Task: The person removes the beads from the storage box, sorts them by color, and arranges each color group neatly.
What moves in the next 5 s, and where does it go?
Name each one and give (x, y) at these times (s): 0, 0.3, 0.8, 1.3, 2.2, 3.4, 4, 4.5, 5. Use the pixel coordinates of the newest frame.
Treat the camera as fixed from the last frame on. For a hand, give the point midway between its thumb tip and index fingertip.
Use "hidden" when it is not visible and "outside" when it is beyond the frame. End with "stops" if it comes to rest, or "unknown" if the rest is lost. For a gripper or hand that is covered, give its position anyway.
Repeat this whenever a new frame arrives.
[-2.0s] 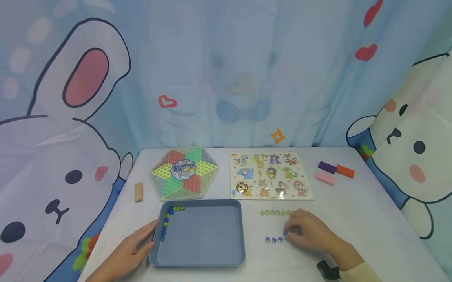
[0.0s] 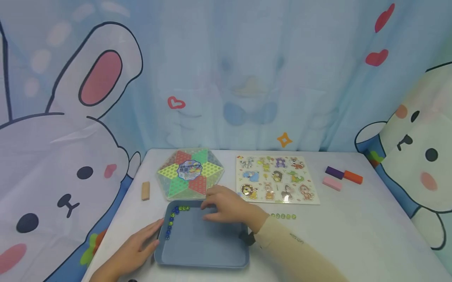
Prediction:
dark blue glass bead: (168, 233) (168, 233) (168, 233) (175, 228) (188, 218) (277, 207) (295, 232) (296, 238) (297, 240)
right hand: (210, 214) (189, 229) (178, 236) (175, 241) (193, 220) (281, 210) (299, 235) (299, 243) (303, 228)

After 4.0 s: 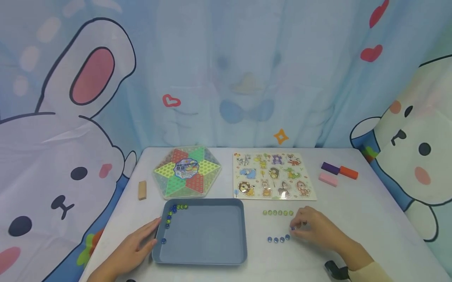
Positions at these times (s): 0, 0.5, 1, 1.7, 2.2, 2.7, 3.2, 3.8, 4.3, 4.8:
light blue glass bead: (163, 240) (163, 240) (163, 240) (163, 240) (163, 240) (164, 241) (176, 228) (191, 212) (228, 204) (274, 207)
right hand: (296, 231) (297, 239) (301, 224) (235, 208) (185, 229) (172, 244) (172, 240) (198, 215) (235, 205) (279, 208)

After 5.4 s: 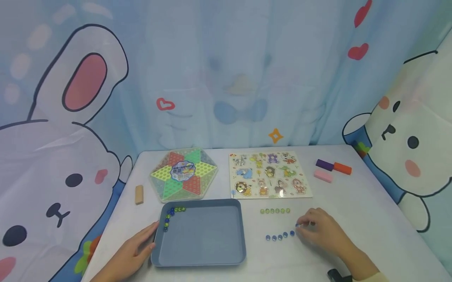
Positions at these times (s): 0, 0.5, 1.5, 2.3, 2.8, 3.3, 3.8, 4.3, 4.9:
green glass bead: (166, 225) (166, 225) (166, 225) (166, 225) (166, 230) (176, 222) (186, 212) (219, 197) (265, 187)
right hand: (303, 227) (304, 234) (227, 204) (177, 227) (173, 234) (176, 232) (190, 216) (222, 200) (271, 189)

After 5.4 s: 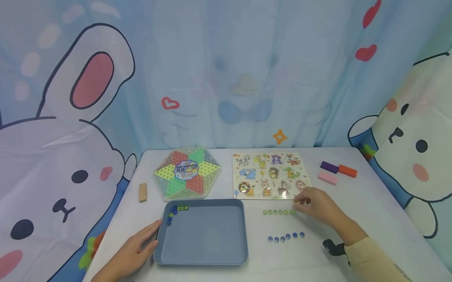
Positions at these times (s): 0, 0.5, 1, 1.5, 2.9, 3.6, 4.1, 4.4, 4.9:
green glass bead: (295, 203) (296, 210) stops
dark blue glass bead: (169, 219) (169, 219) (169, 219) (169, 219) (169, 219) (169, 219) (169, 223) (169, 225) (169, 229)
right hand: (299, 205) (300, 213) (299, 214) (299, 212) (191, 217) (178, 226) (177, 227) (175, 231) (176, 233)

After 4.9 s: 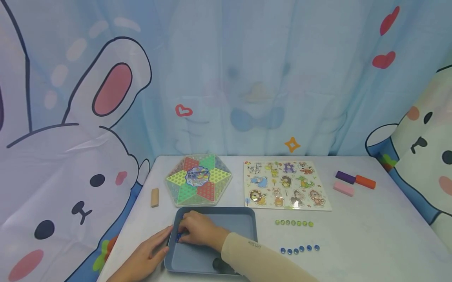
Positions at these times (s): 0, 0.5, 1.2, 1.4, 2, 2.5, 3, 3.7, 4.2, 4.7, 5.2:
dark blue glass bead: (179, 235) (180, 235) (186, 222) (195, 212) (247, 197) (302, 210) (323, 237) (325, 245) stops
right hand: (186, 239) (187, 237) (193, 224) (202, 214) (254, 201) (308, 213) (330, 240) (332, 247) (318, 221) (239, 212) (191, 237)

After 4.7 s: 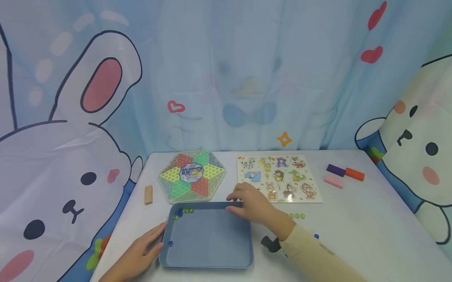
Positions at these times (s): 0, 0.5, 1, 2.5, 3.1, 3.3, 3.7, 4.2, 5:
light blue glass bead: (170, 244) (170, 244) hidden (233, 198) (297, 205) (313, 215) (323, 230) (324, 234) (324, 235)
right hand: (233, 207) (185, 233) (178, 244) (239, 200) (302, 207) (317, 218) (330, 232) (329, 237) (259, 214)

